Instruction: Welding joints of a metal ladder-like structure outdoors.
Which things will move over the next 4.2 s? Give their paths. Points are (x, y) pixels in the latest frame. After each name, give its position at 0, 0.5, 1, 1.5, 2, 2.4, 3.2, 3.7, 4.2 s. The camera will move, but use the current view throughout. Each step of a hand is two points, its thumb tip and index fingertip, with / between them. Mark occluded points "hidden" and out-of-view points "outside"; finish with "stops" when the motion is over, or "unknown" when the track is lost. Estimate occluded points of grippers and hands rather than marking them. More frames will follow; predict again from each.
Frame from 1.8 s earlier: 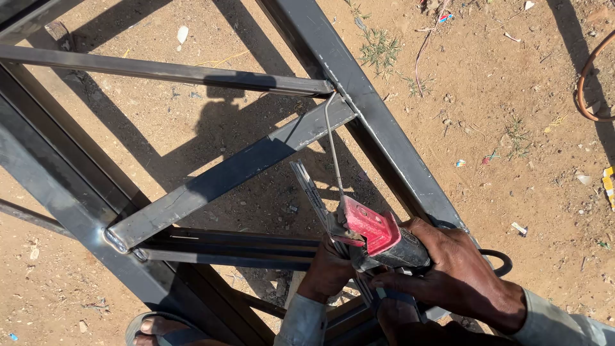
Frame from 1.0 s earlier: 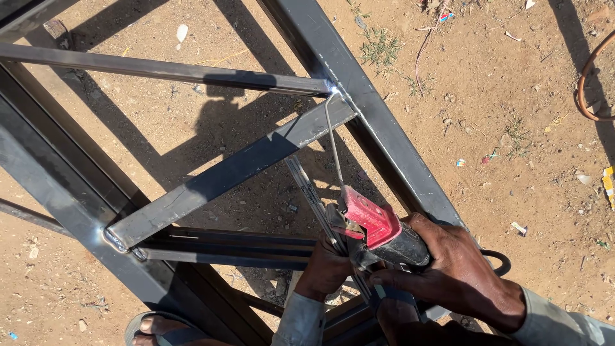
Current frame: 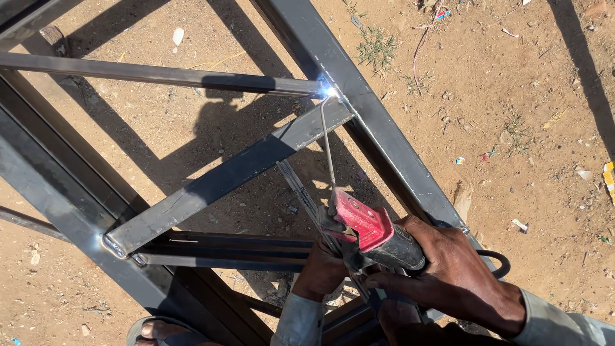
red and black electrode holder: (373, 233) (373, 234) (549, 203) (594, 192) outside (584, 189) (489, 180) stops
bundle of welding rods: (305, 201) (302, 198) (438, 216) (555, 214) (393, 17) (511, 255) (470, 246) (469, 246) (474, 248)
left hand: (365, 261)/(365, 230) (363, 261)/(362, 233) (493, 284)/(477, 277) (517, 241)/(535, 228) (434, 29)/(448, 22) (435, 266)/(467, 232) (438, 253)/(440, 224) (430, 249)/(438, 225) (433, 254)/(439, 225)
right hand: (371, 285)/(388, 227) (383, 286)/(395, 227) (489, 297)/(530, 201) (557, 258)/(558, 214) (580, 192)/(608, 186) (518, 269)/(555, 200) (438, 238)/(497, 177) (436, 235)/(488, 183) (439, 238)/(489, 182)

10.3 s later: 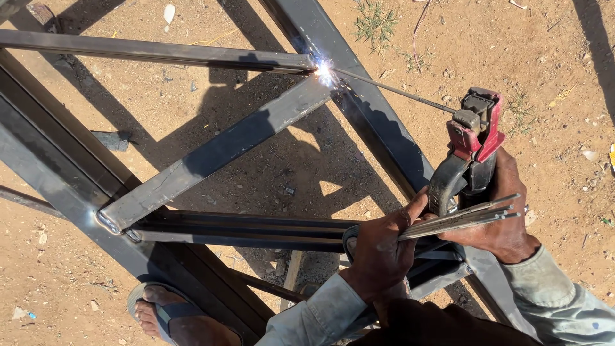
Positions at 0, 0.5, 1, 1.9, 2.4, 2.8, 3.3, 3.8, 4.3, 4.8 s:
red and black electrode holder: (468, 149) (469, 149) (475, 156) (485, 158) (474, 155) (474, 154) (483, 158) (471, 156) (497, 161) (471, 152)
bundle of welding rods: (460, 220) (462, 222) (466, 229) (470, 234) (468, 231) (468, 229) (474, 233) (466, 229) (482, 246) (465, 226)
left hand: (422, 224)/(423, 195) (425, 225)/(425, 193) (424, 228)/(430, 202) (432, 231)/(433, 204) (424, 228)/(430, 200) (423, 226)/(428, 199) (425, 230)/(433, 205) (422, 229)/(428, 201) (430, 234)/(438, 206) (424, 226)/(428, 200)
right hand: (422, 224)/(481, 142) (426, 224)/(477, 142) (427, 230)/(484, 148) (432, 233)/(481, 156) (429, 228)/(477, 151) (432, 230)/(475, 154) (432, 230)/(480, 149) (425, 229)/(473, 150) (437, 225)/(491, 151) (428, 224)/(478, 146)

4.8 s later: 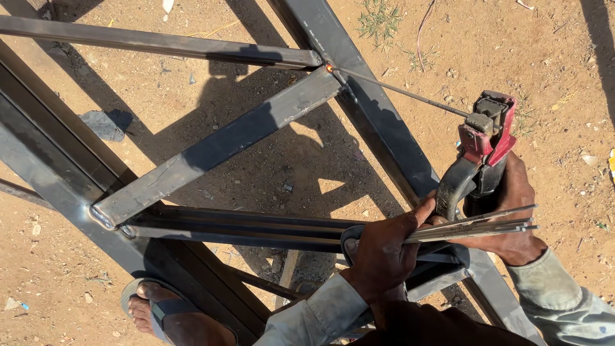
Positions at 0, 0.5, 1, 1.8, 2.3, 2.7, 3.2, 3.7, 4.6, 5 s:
red and black electrode holder: (478, 153) (477, 152) (481, 151) (477, 147) (492, 152) (479, 149) (478, 148) (493, 154) (476, 146) (477, 144)
bundle of welding rods: (470, 228) (471, 225) (478, 232) (474, 229) (483, 243) (478, 235) (479, 235) (484, 243) (475, 231) (476, 231)
right hand: (432, 225)/(485, 147) (433, 223)/(485, 143) (434, 219)/(489, 142) (432, 221)/(483, 140) (439, 223)/(497, 146) (434, 222)/(488, 144) (435, 220)/(485, 144) (439, 218)/(491, 150) (434, 219)/(482, 141) (435, 217)/(482, 141)

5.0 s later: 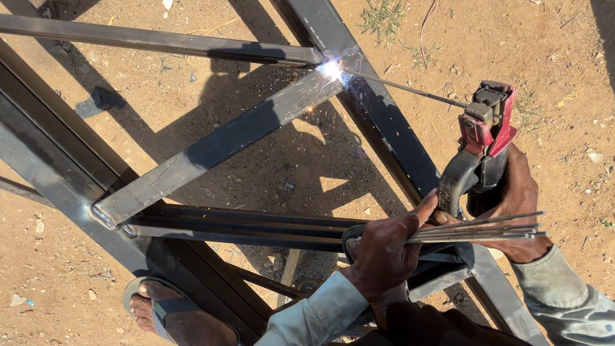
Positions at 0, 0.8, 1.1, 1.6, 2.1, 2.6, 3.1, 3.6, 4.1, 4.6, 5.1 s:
red and black electrode holder: (479, 143) (483, 143) (479, 142) (486, 138) (485, 137) (483, 137) (493, 141) (483, 138) (481, 137) (480, 143) (474, 142)

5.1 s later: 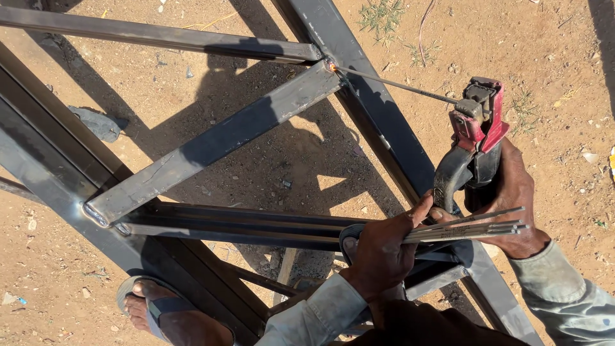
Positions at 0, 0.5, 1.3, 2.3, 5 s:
red and black electrode holder: (471, 140) (469, 139) (472, 139) (496, 144) hidden
bundle of welding rods: (464, 230) (465, 228) (465, 231) (480, 240) outside
left hand: (426, 227)/(432, 198) (426, 227)/(428, 193) (425, 228)/(431, 198) (431, 234)/(439, 200) outside/(145, 12)
right hand: (432, 213)/(477, 131) (431, 213)/(475, 129) (433, 214)/(475, 133) (441, 215)/(496, 136) unknown

